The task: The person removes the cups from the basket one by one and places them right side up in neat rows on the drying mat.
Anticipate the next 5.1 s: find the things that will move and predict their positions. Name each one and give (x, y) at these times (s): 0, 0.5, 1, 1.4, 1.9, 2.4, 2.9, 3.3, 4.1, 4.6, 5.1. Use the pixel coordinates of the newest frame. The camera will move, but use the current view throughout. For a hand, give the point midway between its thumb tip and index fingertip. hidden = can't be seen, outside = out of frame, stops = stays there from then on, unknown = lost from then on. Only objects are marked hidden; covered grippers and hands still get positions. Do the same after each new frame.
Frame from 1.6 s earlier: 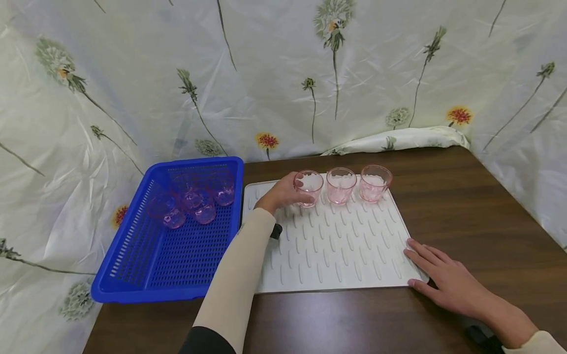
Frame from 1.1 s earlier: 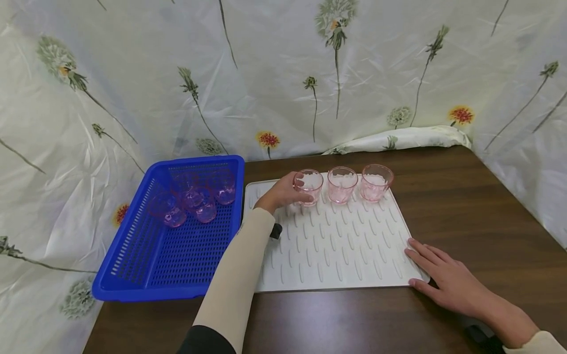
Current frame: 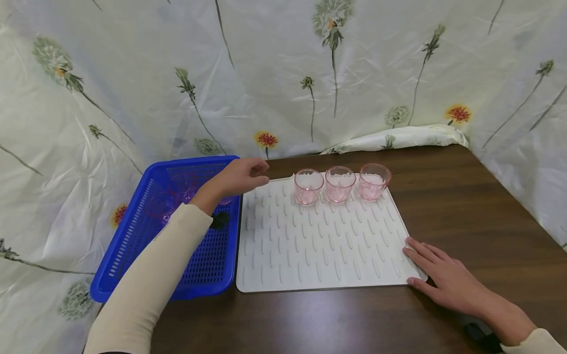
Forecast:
pink transparent cup: (169, 212) (169, 212) (169, 212) (169, 212) (170, 210) (174, 212) (179, 212) (182, 213) (186, 211) (186, 211) (169, 188)
left hand: (280, 174) (216, 194) (192, 196) (182, 196) (181, 201) (191, 206) (193, 206) (197, 205) (203, 206) (203, 206) (187, 184)

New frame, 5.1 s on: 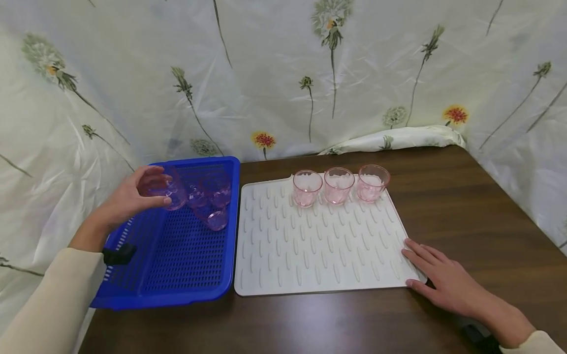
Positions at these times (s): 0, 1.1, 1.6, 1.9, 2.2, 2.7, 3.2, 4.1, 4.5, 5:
pink transparent cup: (165, 190) (246, 163) (279, 162) (272, 170) (275, 181) (272, 186) stops
left hand: (183, 185) (260, 158) (291, 160) (287, 167) (286, 176) (285, 183) (285, 186) (283, 188) (280, 181) (294, 173)

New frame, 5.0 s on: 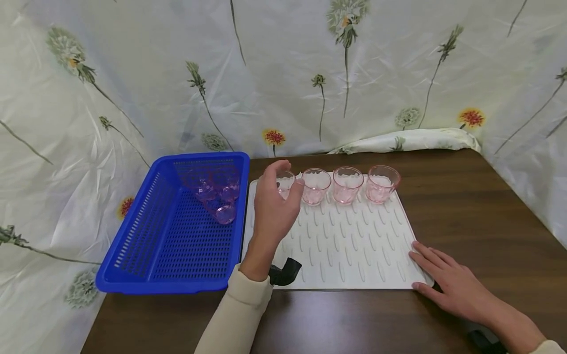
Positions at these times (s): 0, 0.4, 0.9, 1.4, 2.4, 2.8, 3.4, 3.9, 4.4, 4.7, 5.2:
pink transparent cup: (221, 206) (221, 206) (221, 206) (221, 206) (221, 206) (218, 207) (220, 207) (219, 208) (215, 211) (210, 212) (202, 191)
left hand: (304, 171) (279, 168) (219, 176) (214, 201) (225, 205) (230, 202) (235, 203) (238, 204) (235, 206) (230, 206) (223, 188)

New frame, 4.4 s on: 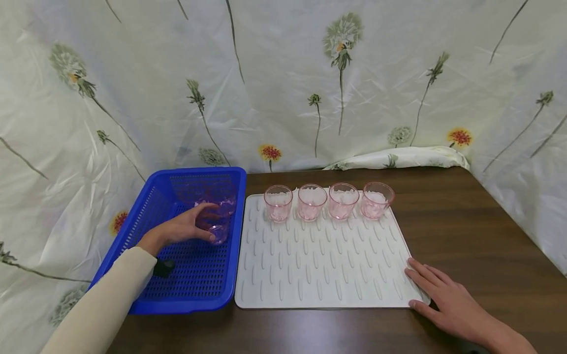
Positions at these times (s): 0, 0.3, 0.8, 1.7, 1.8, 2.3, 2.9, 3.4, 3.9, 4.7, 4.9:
pink transparent cup: (213, 225) (208, 226) (201, 205) (261, 195) (280, 194) (322, 201) (373, 218) (390, 228) stops
left hand: (231, 220) (227, 220) (220, 201) (277, 195) (295, 192) (335, 199) (380, 217) (397, 226) stops

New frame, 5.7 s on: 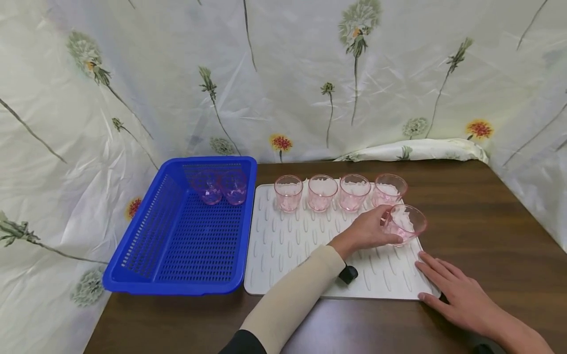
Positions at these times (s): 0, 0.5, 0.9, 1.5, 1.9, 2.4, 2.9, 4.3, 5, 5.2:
left hand: (405, 222) (400, 223) (385, 212) (361, 237) (321, 237) (273, 217) (215, 179) (220, 182) (220, 182) (215, 179)

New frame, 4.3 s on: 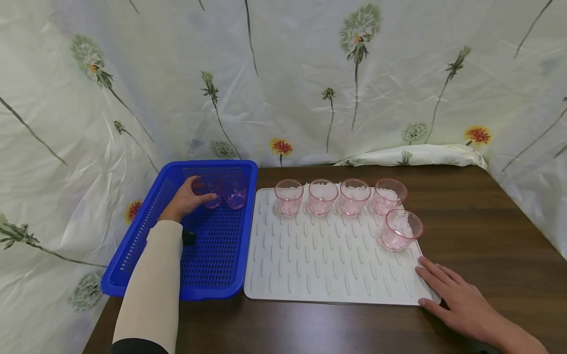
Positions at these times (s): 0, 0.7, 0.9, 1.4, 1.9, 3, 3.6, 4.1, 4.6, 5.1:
pink transparent cup: (208, 193) (207, 194) (201, 191) (206, 182) (222, 175) (339, 180) (352, 213) (360, 226) stops
left hand: (221, 185) (220, 185) (215, 182) (223, 171) (239, 167) (349, 174) (361, 206) (368, 219) stops

